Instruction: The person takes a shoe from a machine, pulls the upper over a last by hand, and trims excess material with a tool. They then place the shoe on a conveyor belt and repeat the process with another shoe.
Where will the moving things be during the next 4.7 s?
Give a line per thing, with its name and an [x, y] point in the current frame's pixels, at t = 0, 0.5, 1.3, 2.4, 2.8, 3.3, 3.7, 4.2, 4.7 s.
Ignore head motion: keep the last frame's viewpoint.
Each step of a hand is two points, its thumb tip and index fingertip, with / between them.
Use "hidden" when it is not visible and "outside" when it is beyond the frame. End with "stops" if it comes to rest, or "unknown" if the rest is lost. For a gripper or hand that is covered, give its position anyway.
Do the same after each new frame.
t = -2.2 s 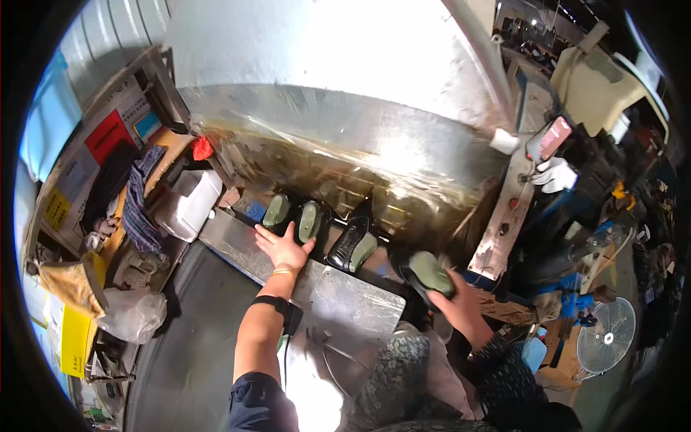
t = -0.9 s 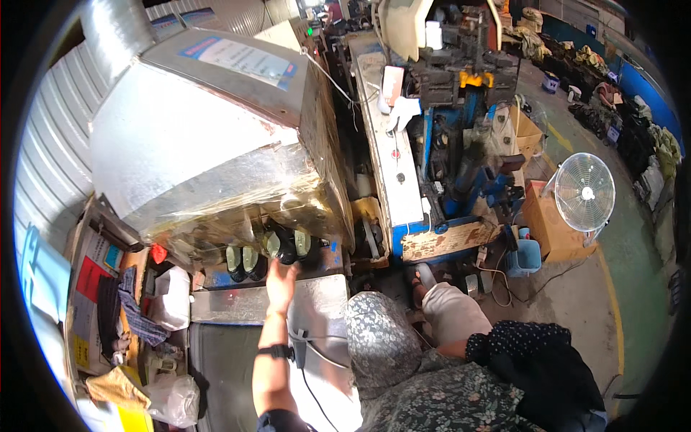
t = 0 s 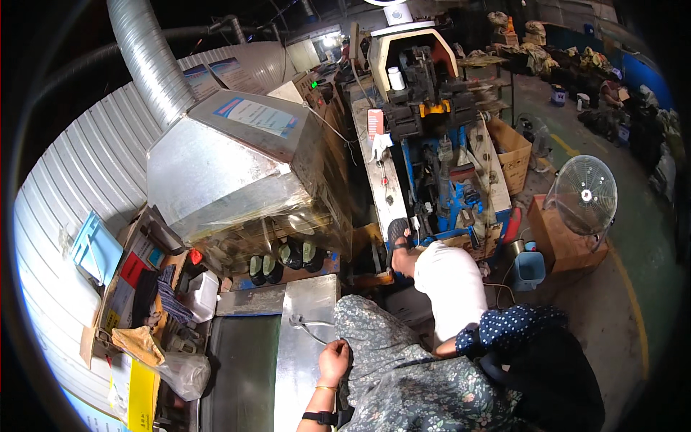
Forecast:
left hand: [345, 346]/[343, 344] [351, 340]/[348, 342] [371, 332]/[369, 325] [371, 331]/[366, 321] [288, 281]/[299, 244] [298, 424]/outside [331, 342]/[301, 309] [342, 330]/[324, 281] [333, 359]/[336, 281]
right hand: [412, 348]/[412, 344] [418, 350]/[418, 349] [401, 322]/[399, 323] [380, 302]/[371, 301] unknown

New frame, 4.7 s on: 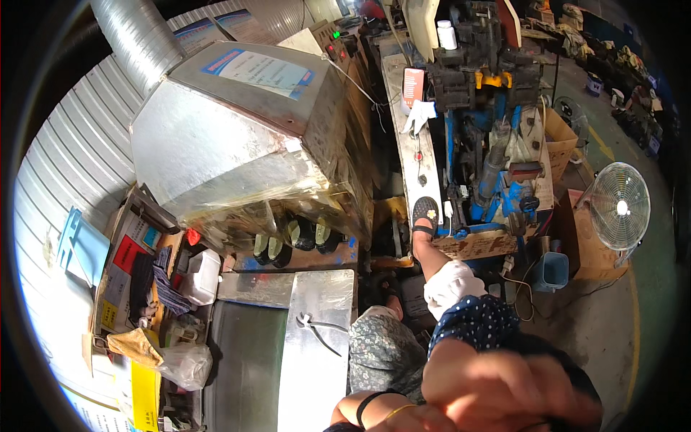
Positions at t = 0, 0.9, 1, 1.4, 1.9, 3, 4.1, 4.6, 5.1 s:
left hand: outside/[375, 417] outside/[498, 418] outside/[488, 417] outside/[476, 422] outside/[474, 431] outside/[438, 411] outside/[447, 431] outside/[453, 422] outside/[454, 422]
right hand: [533, 427]/[556, 399] [325, 325]/[317, 306] [328, 328]/[319, 311] [339, 345]/[346, 336] [366, 353]/[370, 341] [367, 350]/[368, 342] [367, 355]/[367, 345] [360, 354]/[360, 346] [367, 353]/[365, 342]

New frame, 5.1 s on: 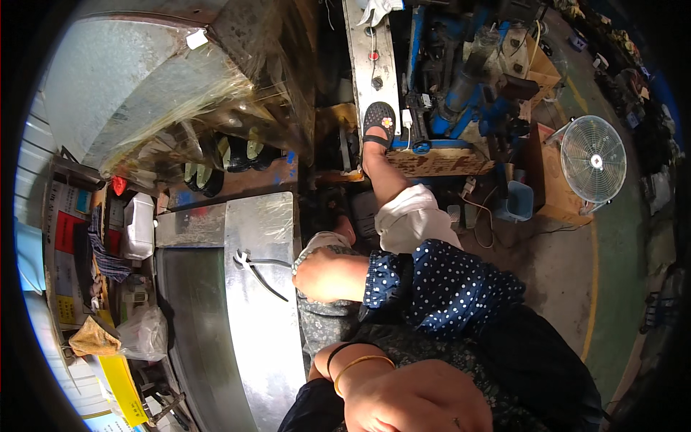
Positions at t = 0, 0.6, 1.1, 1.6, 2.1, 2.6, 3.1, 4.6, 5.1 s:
black shoe with white insole: hidden hidden hidden outside outside [263, 427] outside [305, 348] [325, 346]
left hand: outside outside outside [245, 371]/[243, 370] outside outside outside [300, 298]/[280, 269] [297, 306]/[277, 269]
right hand: [317, 298]/[314, 284] [315, 291]/[311, 275] [305, 287]/[302, 268] [310, 300]/[289, 282] [330, 349]/[313, 334] [336, 349]/[315, 336] [336, 349]/[314, 336] [318, 279]/[310, 268] [295, 296]/[291, 278]

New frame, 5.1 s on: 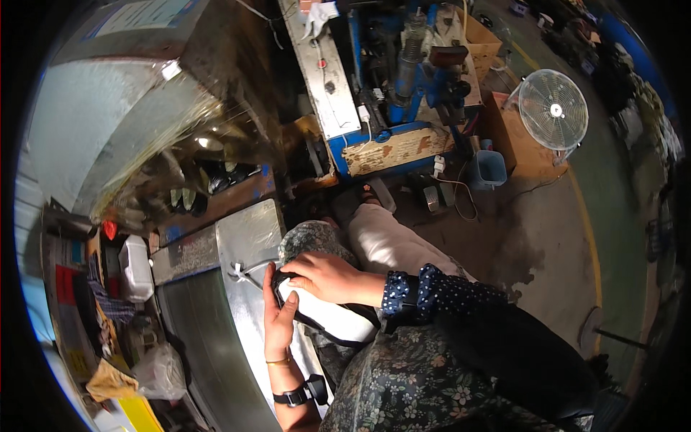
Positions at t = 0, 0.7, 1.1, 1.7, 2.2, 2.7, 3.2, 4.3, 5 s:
black shoe with white insole: [326, 311] [334, 295] [340, 308] [341, 307] [308, 312] [295, 311] [425, 16] outside outside
left hand: [296, 294]/[271, 265] [285, 283]/[269, 257] [297, 289]/[278, 273] [307, 289]/[284, 267] [282, 300]/[279, 300] [260, 289]/[277, 270] [355, 308]/[349, 297] [353, 299]/[348, 291] [351, 296]/[346, 288]
right hand: [293, 286]/[285, 270] [329, 275]/[328, 272] [325, 279]/[320, 292] [324, 293]/[316, 261] [307, 301]/[306, 268] [307, 305]/[296, 263] [437, 103]/[433, 49] [439, 26]/outside [427, 47]/[419, 13]

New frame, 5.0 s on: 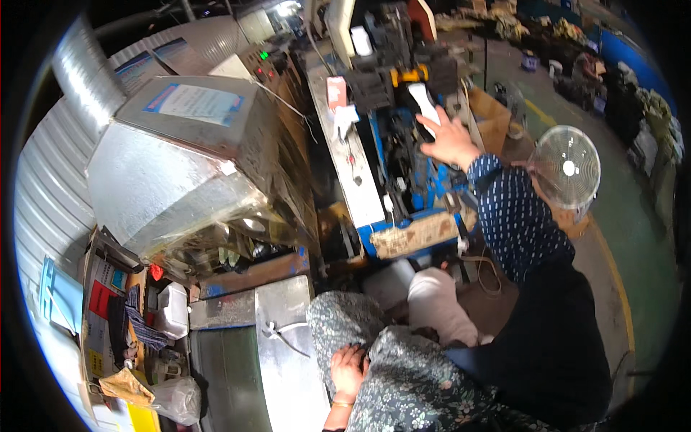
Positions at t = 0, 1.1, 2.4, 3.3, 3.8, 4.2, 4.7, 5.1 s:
black shoe with white insole: [429, 113] hidden [434, 128] stops
black shoe with white insole: hidden outside [303, 394] [321, 358] [330, 362] [341, 357] [330, 365] [326, 364]
left hand: [365, 359]/[362, 351] outside [304, 324]/[325, 316] [322, 324]/[308, 311] [330, 338]/[316, 325] [336, 325]/[320, 315] [311, 352]/[315, 361] [292, 350]/[302, 340]
right hand: [428, 147]/[419, 116] [402, 165]/[394, 158] [321, 351]/[311, 328] [358, 336]/[353, 335] [355, 340]/[358, 339] [355, 336]/[347, 323] [335, 361]/[340, 336] [335, 349]/[336, 333]

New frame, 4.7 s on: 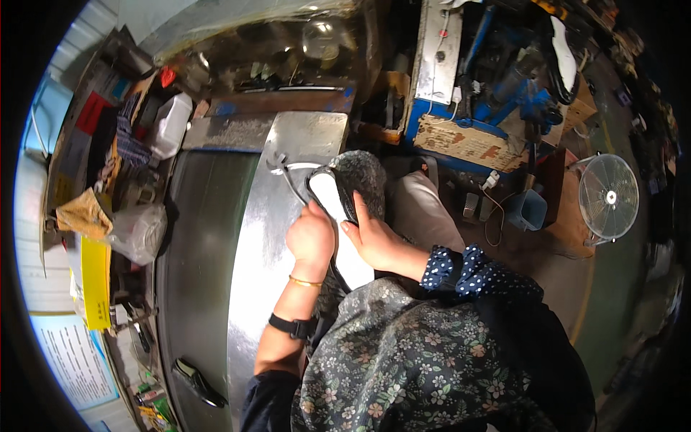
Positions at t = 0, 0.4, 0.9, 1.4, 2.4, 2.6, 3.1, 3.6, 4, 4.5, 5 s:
black shoe with white insole: [561, 58] [561, 58] [561, 58] [561, 58] [328, 195] [402, 256] [316, 113] [297, 93] stops
black shoe with white insole: [341, 229] [341, 225] [344, 229] [277, 218] [253, 218] [253, 218] [271, 206] [378, 134] [580, 43] [569, 42] [567, 31]
left hand: [317, 205]/[315, 218] [296, 195]/[312, 187] [316, 176]/[323, 174] [292, 241]/[244, 226] [285, 161]/[315, 149] [394, 248]/[382, 224] [295, 213]/[259, 201] [354, 210]/[330, 166] [355, 248]/[353, 233] [364, 236]/[363, 227] [357, 233]/[356, 224]
right hand: [345, 226]/[359, 199] [354, 210]/[358, 193] [332, 152]/[318, 165] [414, 89]/[413, 82] [386, 243]/[381, 151] [412, 260]/[385, 228] [325, 107]/[330, 89] [418, 173]/[407, 129] [571, 71]/[582, 47] [548, 76]/[556, 47] [547, 60]/[554, 35]

